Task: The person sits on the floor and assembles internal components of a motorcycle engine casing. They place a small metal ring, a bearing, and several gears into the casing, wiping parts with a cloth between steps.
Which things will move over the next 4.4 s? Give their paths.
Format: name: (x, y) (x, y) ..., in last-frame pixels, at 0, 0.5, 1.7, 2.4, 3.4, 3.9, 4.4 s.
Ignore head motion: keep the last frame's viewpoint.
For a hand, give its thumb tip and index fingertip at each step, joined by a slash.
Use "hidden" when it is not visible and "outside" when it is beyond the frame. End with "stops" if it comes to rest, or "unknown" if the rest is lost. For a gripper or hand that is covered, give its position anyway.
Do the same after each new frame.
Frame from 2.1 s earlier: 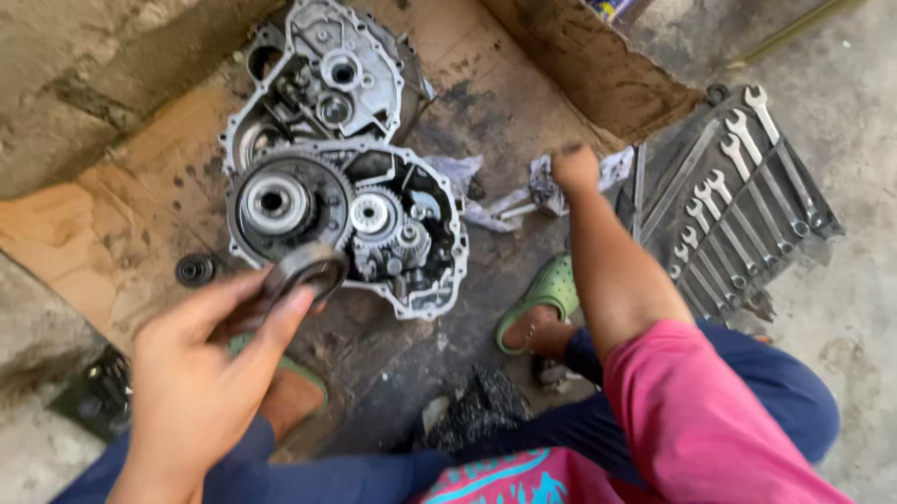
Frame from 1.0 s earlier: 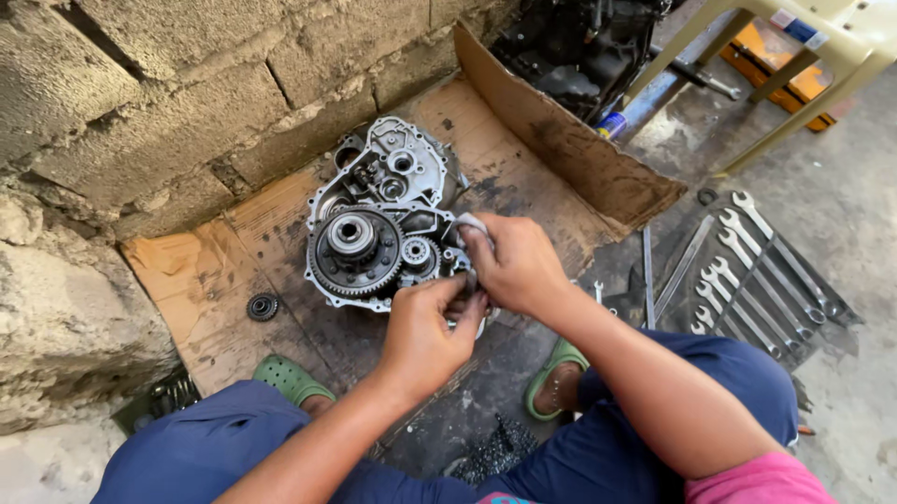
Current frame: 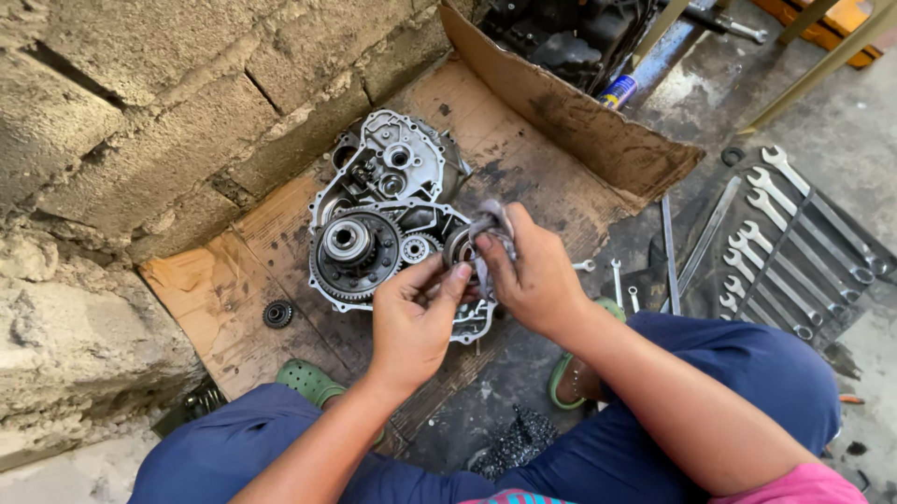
steel ball bearing: (469, 249) (506, 249) hidden (519, 300) (544, 273) (533, 287) (468, 322)
crumpled pale wiping rag: (492, 235) (547, 249) (527, 282) (552, 308) (576, 270) (554, 290) (490, 340)
left hand: (466, 273)/(475, 260) (461, 262)/(489, 263) (477, 237)/(510, 269) (496, 287)/(525, 302) (508, 240)/(535, 260) (507, 274)/(524, 307) (438, 292)/(462, 325)
right hand: (484, 239)/(491, 226) (534, 246)/(525, 223) (513, 288)/(522, 288) (539, 307)/(539, 324) (541, 275)/(546, 279) (554, 270)/(539, 295) (485, 338)/(479, 327)

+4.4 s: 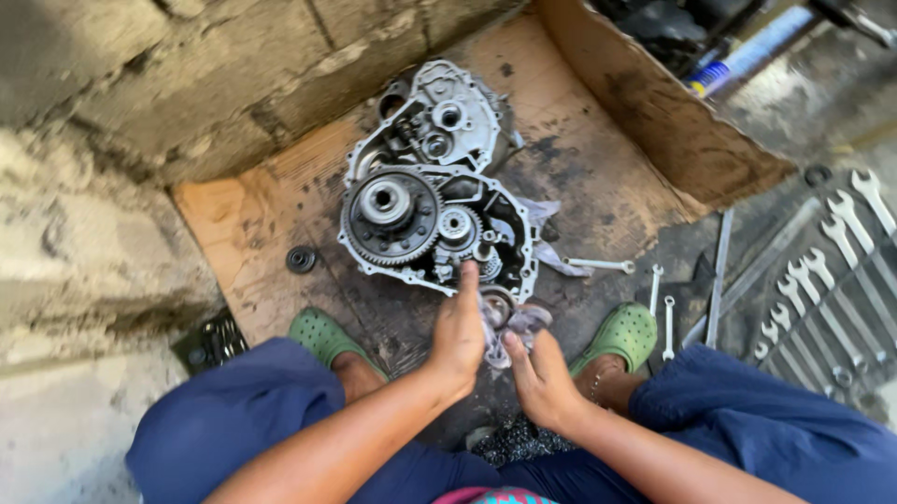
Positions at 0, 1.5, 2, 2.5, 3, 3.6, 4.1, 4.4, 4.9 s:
steel ball bearing: (495, 307) (525, 286) (519, 284) (513, 283) (498, 296) (498, 285) (500, 288) (494, 298) (489, 344)
crumpled pale wiping rag: (514, 330) (555, 292) (535, 280) (557, 276) (534, 288) (589, 252) (546, 303) (541, 302) (611, 301)
left hand: (469, 270)/(487, 308) (511, 316)/(507, 300) (506, 329)/(501, 309) (500, 311)/(499, 289) (491, 309)/(494, 279) (486, 284)/(510, 271) (489, 294)/(486, 286) (492, 312)/(504, 304) (508, 343)/(521, 311)
right hand: (510, 328)/(504, 314) (548, 276)/(539, 280) (522, 312)/(530, 290) (555, 286)/(537, 270) (525, 307)/(514, 288) (600, 273)/(604, 211) (534, 320)/(518, 285) (518, 339)/(523, 311) (594, 319)/(603, 290)

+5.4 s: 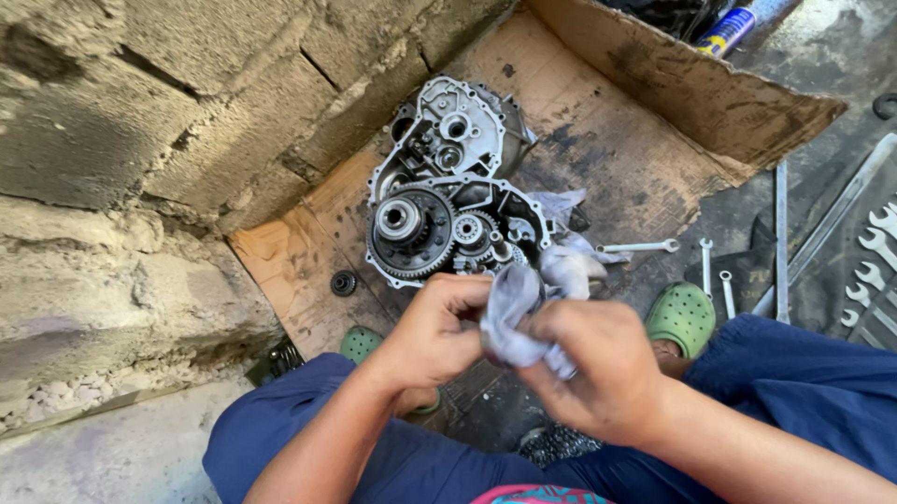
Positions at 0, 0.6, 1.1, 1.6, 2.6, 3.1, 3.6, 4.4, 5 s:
steel ball bearing: (490, 331) (492, 322) (501, 290) (528, 302) (491, 234) (497, 256) (469, 211) (482, 228) (483, 259)
crumpled pale wiping rag: (530, 311) (559, 302) (538, 311) (565, 306) (527, 253) (528, 258) (496, 232) (506, 228) (561, 250)
left hand: (506, 333)/(524, 315) (505, 321)/(502, 281) (491, 299)/(475, 288) (499, 318)/(510, 303) (470, 252)/(481, 239) (490, 259)/(501, 236) (473, 227)/(486, 224) (489, 233)/(487, 253) (485, 253)/(499, 265)
right hand: (514, 353)/(533, 337) (562, 313)/(561, 289) (507, 317)/(511, 283) (547, 282)/(567, 289) (517, 196)/(510, 207) (508, 247)/(529, 264) (477, 240)/(498, 212) (477, 232)/(516, 220) (588, 214)/(574, 210)

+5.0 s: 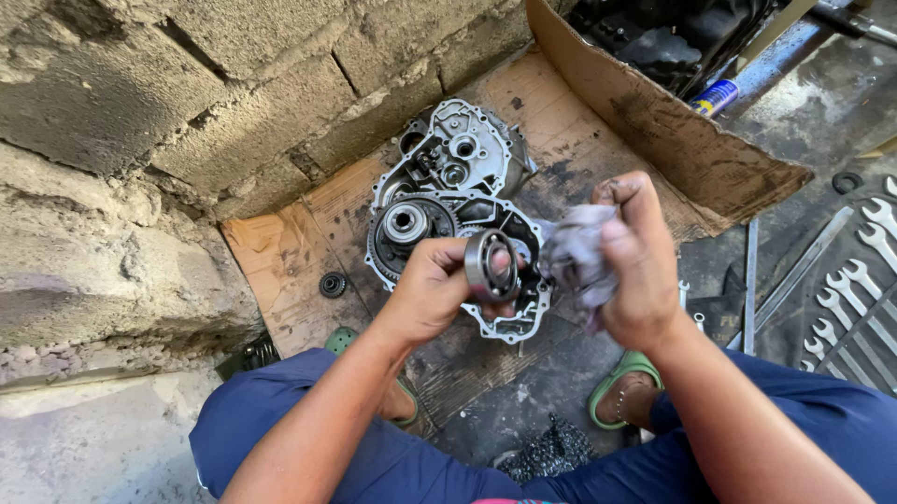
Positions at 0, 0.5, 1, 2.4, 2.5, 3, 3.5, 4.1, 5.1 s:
steel ball bearing: (493, 266) (486, 268) (519, 320) (517, 239) (516, 240) (537, 259) (545, 267) (593, 226) (612, 228)
crumpled pale wiping rag: (577, 260) (513, 303) (548, 288) (658, 268) stops
left hand: (496, 260)/(507, 274) (494, 272)/(505, 280) (516, 317)/(529, 282) (488, 250)/(496, 212) (488, 258)/(493, 217) (498, 287)/(496, 246) (506, 287)/(502, 249) (502, 258)/(507, 227) (485, 257)/(487, 244)
right hand: (610, 227)/(592, 225) (493, 322)/(515, 305) (535, 255)/(547, 257) (515, 261)/(526, 210) (515, 260)/(527, 211) (595, 252)/(519, 264) (606, 258)/(526, 273) (645, 224)/(570, 236) (683, 224)/(557, 240)

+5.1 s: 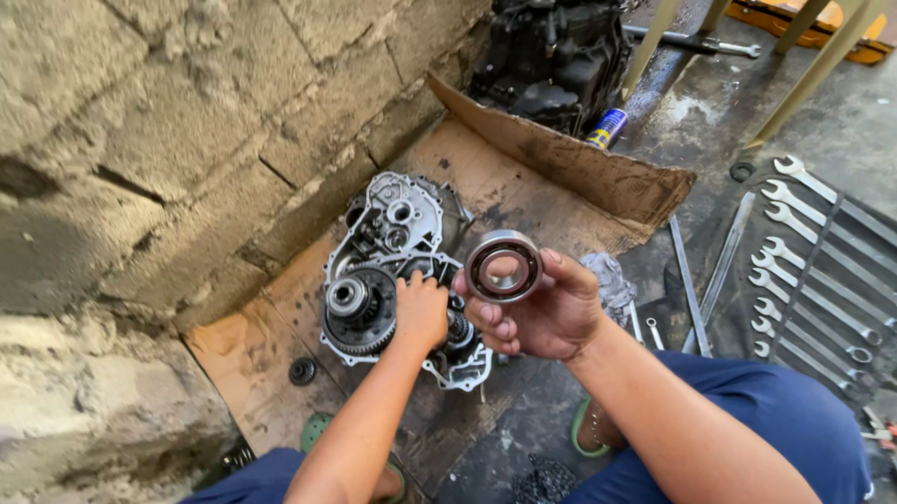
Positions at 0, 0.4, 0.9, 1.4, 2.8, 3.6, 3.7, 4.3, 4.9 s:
steel ball bearing: (503, 269) (523, 283) (549, 316) (541, 313) (530, 276) (509, 286) (508, 288) (524, 294) (534, 319)
thin metal ring: hidden hidden hidden hidden hidden hidden hidden (443, 310) (438, 338)
left hand: (442, 312)/(441, 299) (447, 303)/(437, 302) (455, 314)/(441, 311) (469, 316)/(457, 310) (475, 304)/(466, 306) (461, 305)/(457, 310) (449, 302)/(446, 304) (427, 308)/(436, 285) (438, 332)/(435, 310)
right hand: (555, 254)/(464, 289) (588, 266)/(472, 303) (615, 284)/(493, 352) (614, 288)/(483, 344) (594, 266)/(473, 289) (565, 279)/(466, 296) (562, 281)/(465, 299) (575, 287)/(485, 302) (579, 308)/(500, 327)

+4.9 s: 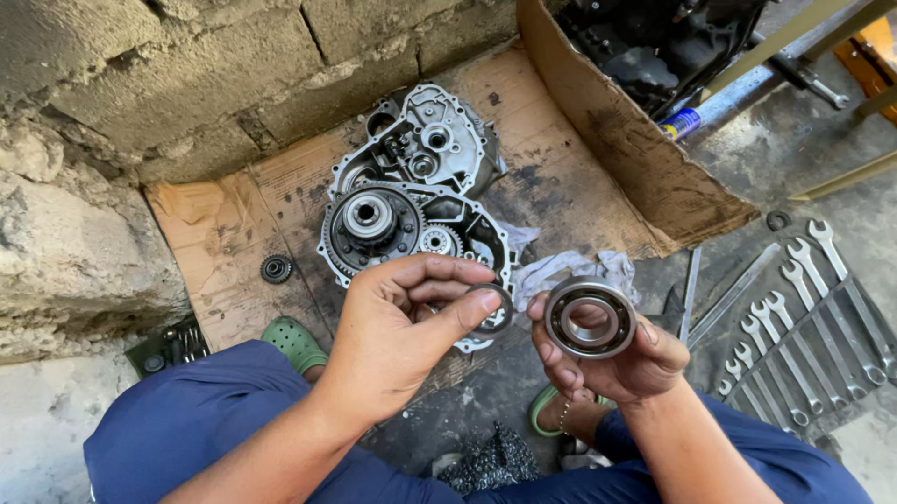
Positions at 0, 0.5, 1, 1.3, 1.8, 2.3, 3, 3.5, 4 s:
steel ball bearing: (589, 319) (542, 319) (519, 318) (524, 326) (521, 335) (502, 335) (509, 332) (509, 338) (509, 346)
thin metal ring: (486, 309) (490, 292) (509, 314) (523, 329) (515, 337) (503, 336) (507, 336) (485, 340) (485, 324)
left hand: (491, 304)/(491, 276) (481, 300)/(486, 273) (522, 354)/(523, 317) (517, 369)/(522, 320) (505, 371)/(518, 303) (506, 373)/(524, 298) (468, 361)/(458, 314) (473, 335)/(464, 319) (466, 322)/(461, 311)
right hand: (652, 329)/(540, 311) (595, 334)/(508, 310) (565, 332)/(506, 307) (575, 342)/(503, 315) (573, 343)/(495, 326) (547, 331)/(497, 334) (560, 331)/(476, 329) (560, 344)/(485, 334) (563, 358)/(478, 336)

